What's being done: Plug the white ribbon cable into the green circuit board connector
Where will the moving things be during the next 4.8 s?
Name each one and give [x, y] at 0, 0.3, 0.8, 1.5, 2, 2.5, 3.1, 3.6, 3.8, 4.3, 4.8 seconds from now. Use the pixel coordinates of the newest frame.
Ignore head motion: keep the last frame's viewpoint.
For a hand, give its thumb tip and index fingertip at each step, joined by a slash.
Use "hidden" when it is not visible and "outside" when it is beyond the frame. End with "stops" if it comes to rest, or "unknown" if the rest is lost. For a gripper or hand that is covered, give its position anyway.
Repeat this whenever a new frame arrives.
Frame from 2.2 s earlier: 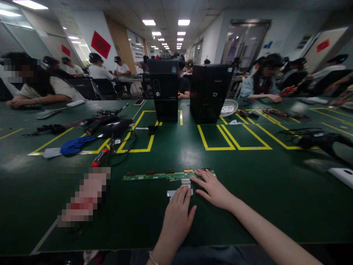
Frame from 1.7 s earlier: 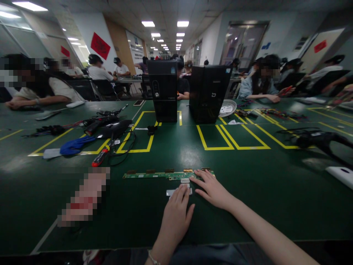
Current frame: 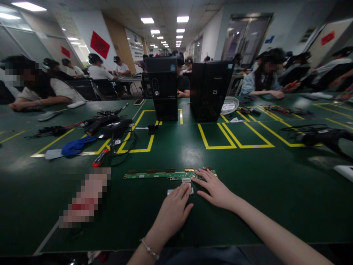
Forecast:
long green circuit board: [170, 174] [171, 175] [170, 175] [170, 174] [171, 174] [171, 175] [170, 175] [169, 175] [170, 175] [219, 170] [279, 173]
white ribbon cable: [171, 192] [171, 191] [171, 192] [171, 192] [171, 192] [170, 190] [175, 199] [175, 200] [175, 200] [212, 185] [261, 175]
left hand: [191, 203]/[193, 189] [194, 207]/[192, 188] [191, 200]/[193, 188] [190, 204]/[190, 188] [191, 206]/[189, 188] [191, 201]/[190, 187] [149, 201]/[152, 191] stops
right hand: [198, 192]/[191, 179] [198, 192]/[191, 179] [198, 192]/[191, 178] [199, 193]/[191, 179] [199, 193]/[191, 179] [198, 192]/[191, 178] [193, 198]/[185, 184] [192, 200]/[184, 185] [193, 200]/[185, 185] [230, 197]/[226, 181] [281, 190]/[281, 181]

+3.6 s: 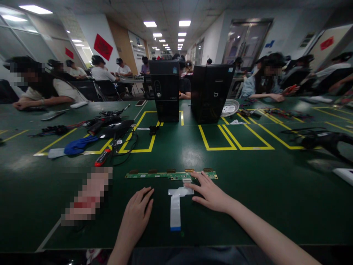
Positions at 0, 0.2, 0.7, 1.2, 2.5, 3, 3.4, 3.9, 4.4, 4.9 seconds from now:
long green circuit board: [171, 174] [171, 174] [219, 170] [279, 174] [308, 172] stops
white ribbon cable: [175, 199] [176, 199] [212, 186] [261, 176] [288, 181] [285, 183] [235, 188] [169, 205] stops
right hand: [192, 200]/[185, 185] [194, 200]/[186, 185] [230, 198]/[226, 182] [280, 192]/[281, 183] [301, 180]/[313, 182] [293, 185]/[292, 181] [242, 198]/[235, 186] [172, 236]/[167, 205] [182, 226]/[177, 198] [304, 175]/[321, 179]

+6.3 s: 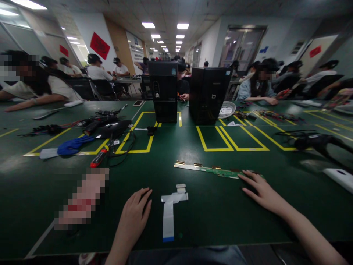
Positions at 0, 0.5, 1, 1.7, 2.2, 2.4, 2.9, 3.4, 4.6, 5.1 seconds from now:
long green circuit board: [216, 172] [176, 174] [173, 175] [169, 176] [169, 176] hidden hidden hidden [170, 175] [169, 176]
white ribbon cable: [169, 205] [169, 205] [169, 205] [169, 205] [167, 198] [169, 196] [170, 195] [169, 195] [168, 192] [174, 201]
left hand: [150, 201]/[151, 190] [150, 201]/[152, 191] [150, 201]/[152, 191] [159, 203]/[162, 192] [187, 206]/[190, 194] [191, 206]/[192, 192] [192, 204]/[193, 191] [191, 204]/[192, 190] [189, 200]/[192, 189] [154, 198]/[154, 188]
right hand: [243, 189]/[238, 175] [200, 186]/[196, 173] unknown

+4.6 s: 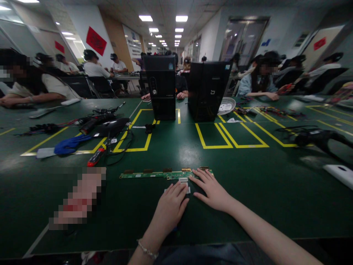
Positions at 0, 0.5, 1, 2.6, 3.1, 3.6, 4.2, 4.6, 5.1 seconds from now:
long green circuit board: [167, 174] [167, 174] [166, 174] hidden hidden [303, 167] stops
white ribbon cable: [166, 191] [172, 199] [172, 199] hidden hidden [291, 180] [293, 181] [283, 186] [197, 192]
left hand: [186, 198]/[190, 187] [151, 196]/[152, 187] [147, 200]/[148, 189] stops
right hand: [195, 194]/[189, 177] [195, 192]/[189, 177] [190, 202]/[181, 184] unknown

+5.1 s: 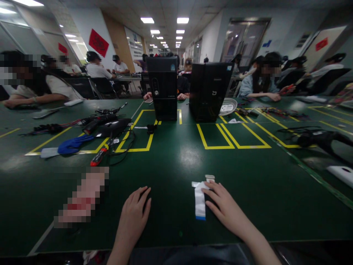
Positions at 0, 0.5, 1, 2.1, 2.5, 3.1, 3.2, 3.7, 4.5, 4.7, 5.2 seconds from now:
long green circuit board: [306, 168] [306, 168] [306, 168] [284, 172] [279, 173] [204, 165] [192, 166] [165, 173] [166, 173] [166, 174] hidden
white ribbon cable: [199, 192] [169, 203] [169, 205] [169, 205] [169, 205] [169, 205] [169, 205] [169, 205] [185, 195] [186, 196] [168, 195]
left hand: [149, 199]/[151, 188] [149, 199]/[151, 188] [150, 199]/[151, 188] [149, 199]/[150, 188] [150, 199]/[150, 188] [149, 199]/[151, 188] [150, 199]/[151, 188] [150, 199]/[151, 188] [184, 204]/[187, 192] [186, 205]/[189, 192] [189, 204]/[191, 191]
right hand: [207, 201]/[201, 190] [173, 224]/[169, 199] [223, 187]/[224, 171] unknown

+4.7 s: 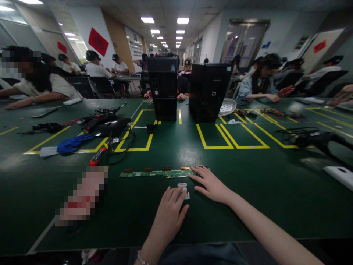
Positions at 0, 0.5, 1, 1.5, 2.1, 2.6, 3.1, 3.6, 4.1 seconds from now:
white ribbon cable: [186, 195] [167, 195] [168, 194] [168, 194] [168, 193] [168, 193] [167, 192] [167, 191] [172, 200]
left hand: [186, 204]/[188, 191] [188, 204]/[190, 191] [189, 203]/[190, 190] [190, 204]/[190, 190] [190, 202]/[190, 189] [189, 202]/[188, 188] [184, 200]/[189, 188] [189, 201]/[191, 187] [147, 199]/[149, 188]

